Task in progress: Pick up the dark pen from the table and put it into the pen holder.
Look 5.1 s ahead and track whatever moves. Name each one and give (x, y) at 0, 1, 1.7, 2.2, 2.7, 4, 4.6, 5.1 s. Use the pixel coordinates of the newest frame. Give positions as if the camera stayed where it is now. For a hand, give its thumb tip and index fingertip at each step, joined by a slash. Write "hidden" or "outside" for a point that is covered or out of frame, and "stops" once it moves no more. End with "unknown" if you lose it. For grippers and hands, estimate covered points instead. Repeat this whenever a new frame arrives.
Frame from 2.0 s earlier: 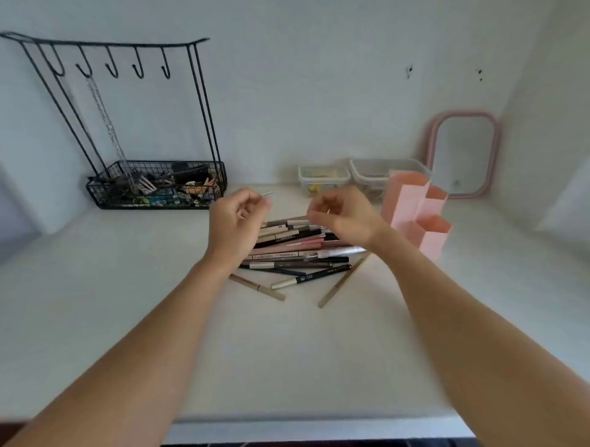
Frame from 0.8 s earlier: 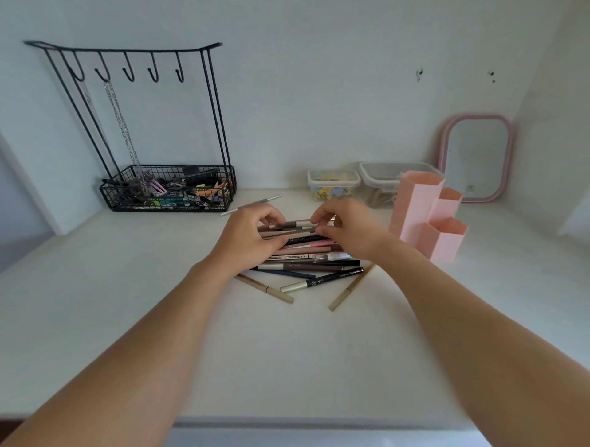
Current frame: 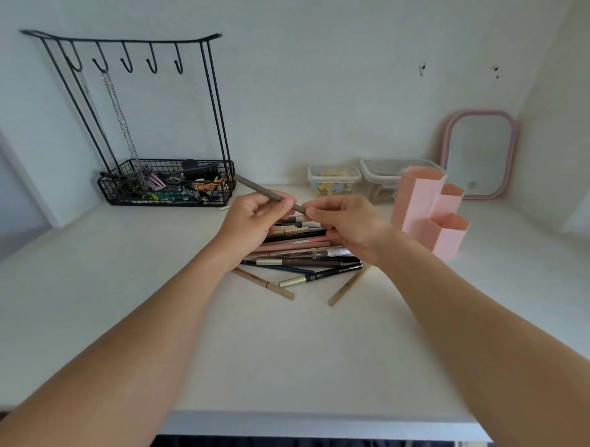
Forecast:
gray-brown pen: (270, 194) (265, 170) (273, 178) (280, 183) (304, 199) (292, 178) (276, 173) (268, 180)
white pen with clear cap: (332, 253) (332, 253) (354, 261) (353, 258) (325, 256) (308, 203) (281, 191) (253, 192)
black pen with gold cap: (321, 276) (321, 276) (321, 276) (321, 276) (321, 276) (321, 276) (321, 276) (322, 263)
left hand: (290, 201)/(294, 199) (269, 182)/(278, 196) (278, 193)/(282, 205) (294, 200)/(287, 208) (320, 276)/(299, 219) (321, 207)/(300, 206) (291, 200)/(283, 203) (281, 180)/(274, 208)
right hand: (307, 213)/(303, 210) (330, 251)/(330, 248) (332, 252)/(330, 255) (327, 252)/(322, 249) (325, 248)/(326, 249) (309, 190)/(303, 191) (307, 256)/(318, 245) (320, 263)/(321, 260)

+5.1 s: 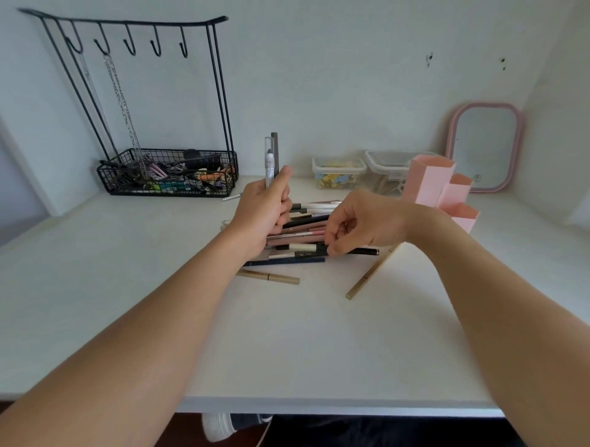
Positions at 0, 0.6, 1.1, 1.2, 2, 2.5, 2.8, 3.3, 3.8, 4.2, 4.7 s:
gray-brown pen: (276, 166) (310, 170) (294, 161) hidden hidden hidden hidden hidden hidden hidden hidden
white pen with clear cap: (269, 169) (300, 178) (287, 170) (284, 171) (241, 153) (275, 166) (265, 164) (253, 161) (250, 160) (256, 160) (282, 167)
black pen with gold cap: (332, 250) (314, 184) (299, 169) (295, 167) (249, 147) (284, 163) (273, 158) (260, 156) (260, 152) (263, 153) (292, 163)
dark blue pen: (284, 262) (284, 262) (284, 262) (284, 262) (297, 231) (294, 168) (283, 161) (266, 150) (263, 144) (267, 144) (298, 150)
brown pen with silver cap: (304, 254) (304, 254) (304, 254) (304, 254) (304, 254) (304, 254) (304, 254) (306, 255) (313, 246) (323, 184) (308, 176)
slim gold pen: (372, 272) (372, 272) (357, 279) (343, 269) (347, 259) stops
left hand: (289, 167)/(282, 195) (328, 204)/(323, 205) (311, 180)/(297, 196) (308, 180)/(295, 196) (271, 158)/(262, 179) (325, 177)/(314, 194) (296, 168)/(292, 197) (285, 168)/(270, 189) (281, 165)/(270, 188) (286, 161)/(280, 188) (327, 175)/(314, 184)
right hand: (328, 251)/(330, 249) (314, 190)/(315, 197) (338, 256)/(353, 272) (331, 254)/(343, 264) (330, 233)/(336, 236) (297, 211)/(298, 219) (297, 222)/(302, 224) (324, 256)/(323, 250) (326, 250)/(326, 247) (332, 198)/(334, 204) (308, 190)/(305, 200)

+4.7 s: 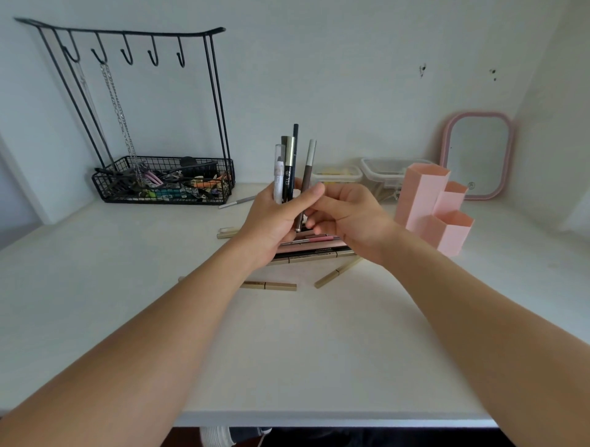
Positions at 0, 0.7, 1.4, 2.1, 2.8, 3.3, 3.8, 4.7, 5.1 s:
white pen with clear cap: (278, 175) (285, 173) (253, 169) (259, 172) (247, 168) (251, 172) (280, 178) (255, 171) (249, 171)
black pen with gold cap: (289, 171) (291, 169) (260, 164) (267, 168) (254, 163) (257, 165) (289, 174) (265, 166) (255, 162)
dark blue pen: (295, 159) (297, 136) (262, 127) (272, 155) (252, 126) (254, 128) (295, 135) (270, 152) (275, 155)
brown pen with silver cap: (305, 184) (298, 177) (266, 167) (263, 165) (260, 163) (263, 165) (295, 174) hidden hidden
plain black pen: (313, 252) (313, 252) (315, 253) (311, 258) (314, 234) (326, 226) (307, 192) (264, 163) (265, 161)
pale pink pen: (311, 246) (311, 246) (311, 246) (311, 246) (311, 246) (311, 246) (311, 246) (311, 246) (311, 260)
left hand: (324, 183)/(311, 191) (315, 182)/(312, 196) (288, 173)/(285, 193) (292, 174)/(274, 199) (281, 170)/(274, 193) (283, 172)/(273, 195) (336, 196)/(319, 196) (287, 171)/(282, 190) (290, 175)/(279, 200)
right hand: (305, 197)/(302, 207) (304, 202)/(303, 208) (326, 248)/(325, 245) (328, 253)/(327, 253) (333, 233)/(336, 233) (335, 232)/(331, 225) (311, 205)/(309, 201) (328, 253)/(326, 249) (330, 255)/(328, 254)

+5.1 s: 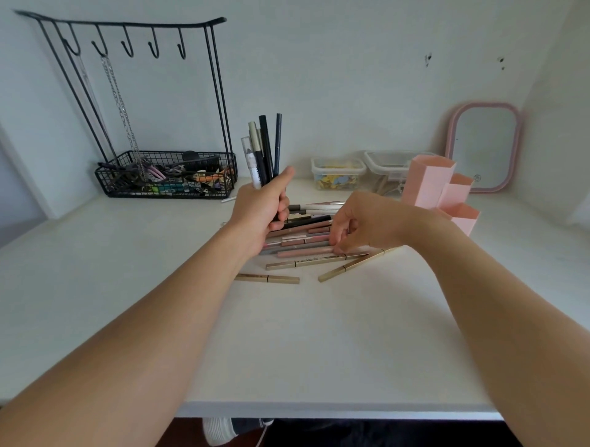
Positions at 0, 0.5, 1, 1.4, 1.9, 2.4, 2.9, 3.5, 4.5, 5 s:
white pen with clear cap: (251, 164) (250, 167) (256, 167) (278, 171) (264, 167) (251, 164) (254, 162) (273, 167) (238, 159) (236, 162)
black pen with gold cap: (257, 155) (254, 158) (262, 158) (291, 163) (263, 160) (260, 156) (263, 156) (284, 162) (247, 155) (242, 155)
dark blue pen: (277, 147) (269, 147) (276, 149) (279, 147) (282, 144) (264, 120) (268, 119) (292, 123) hidden hidden
pale pink pen: (313, 251) (325, 234) (339, 184) (306, 174) (279, 173) (268, 154) (270, 151) (291, 156) hidden hidden
dusty rose pen: hidden hidden (323, 242) (323, 242) (323, 242) (324, 249) (331, 197) (307, 170) (251, 149) (249, 149)
black pen with white lettering: hidden hidden hidden hidden (305, 228) (305, 228) (305, 228) hidden (298, 229) (309, 195)
left hand: (292, 168)/(281, 193) (289, 167)/(283, 194) (300, 167)/(288, 199) (326, 179)/(311, 197) (290, 171)/(295, 189) (288, 176)/(274, 185) (294, 166)/(285, 188) (323, 175)/(311, 190) (277, 170)/(267, 182) (274, 165)/(265, 182)
right hand: (333, 248)/(331, 247) (341, 239)/(336, 237) (347, 207)/(343, 207) (307, 204)/(305, 197) (318, 199)/(321, 194) (343, 251)/(337, 246) (349, 214)/(345, 216) (308, 195)/(305, 194) (316, 232)/(317, 224) (342, 201)/(338, 204)

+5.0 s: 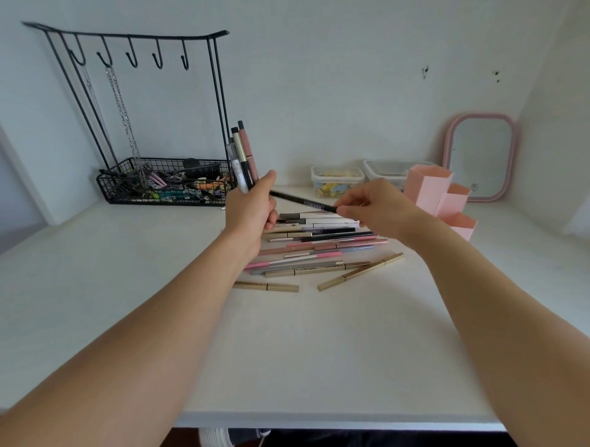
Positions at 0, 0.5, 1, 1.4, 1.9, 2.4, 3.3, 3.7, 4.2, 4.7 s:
white pen with clear cap: (237, 170) (264, 173) (262, 173) (247, 169) (257, 174) (252, 173) (287, 181) (322, 193) (339, 194) (419, 233)
black pen with gold cap: (243, 163) (272, 168) (270, 169) (255, 164) (266, 169) (261, 168) (297, 178) (334, 194) (353, 184) hidden
dusty rose pen: (250, 158) (281, 164) (278, 166) (262, 161) (274, 166) (268, 166) (305, 178) (341, 201) (365, 188) (455, 221)
black pen with white lettering: (309, 203) (296, 176) (281, 171) (267, 154) (277, 161) (272, 159) hidden hidden hidden hidden
black pen with white lettering: (323, 231) (323, 231) (323, 231) (323, 231) (321, 232) (328, 177) (307, 175) hidden hidden hidden
bundle of mixed pens: hidden hidden hidden hidden hidden hidden (298, 180) (337, 192) (362, 185) (438, 216)
left hand: (275, 173)/(266, 190) (320, 187)/(306, 192) (298, 186)/(296, 194) (287, 176)/(281, 192) (297, 186)/(288, 200) (294, 175)/(288, 197) (320, 202)/(311, 218) (332, 236)/(337, 218) (329, 183)/(354, 187) (377, 161)/(386, 168)
right hand: (341, 209)/(338, 212) (300, 213)/(295, 207) (314, 207)/(318, 201) (358, 226)/(349, 229) (348, 228)/(346, 230) (364, 174)/(363, 176) (306, 234)/(314, 201) (306, 197)/(307, 180) (343, 150)/(347, 163) (405, 202)/(413, 214)

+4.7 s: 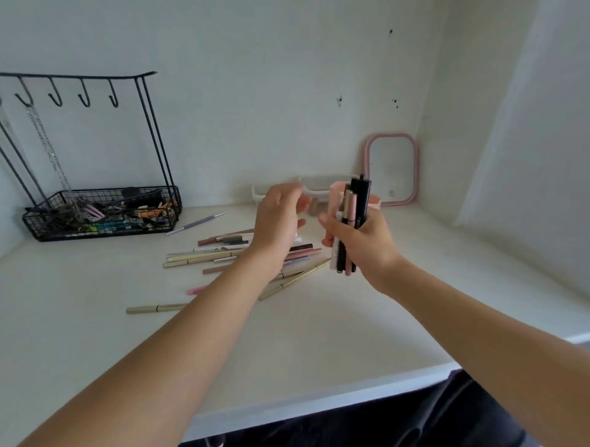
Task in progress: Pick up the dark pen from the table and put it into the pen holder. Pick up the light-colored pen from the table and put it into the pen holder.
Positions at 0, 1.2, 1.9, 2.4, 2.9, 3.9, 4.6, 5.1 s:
bundle of mixed pens: (349, 226) (379, 168) (374, 189) (383, 191) stops
thin silver-gray pen: (197, 223) (197, 223) (197, 223) (197, 223) (207, 222) (226, 219) (246, 222) (206, 193)
pink pen holder: (341, 201) (341, 201) (341, 201) (360, 222) (356, 213) stops
left hand: (297, 185)/(305, 191) (304, 219)/(306, 219) (300, 220)/(302, 217) (301, 223)/(303, 220) (218, 210)/(218, 211) (203, 216)/(197, 208) (243, 229)/(242, 236) (203, 201)/(222, 213)
right hand: (322, 218)/(330, 226) (359, 163)/(366, 166) (368, 200)/(362, 197) (362, 222)/(374, 200) (247, 204)/(241, 196) (244, 221)/(245, 223) (255, 215)/(258, 215) (279, 251)/(276, 251)

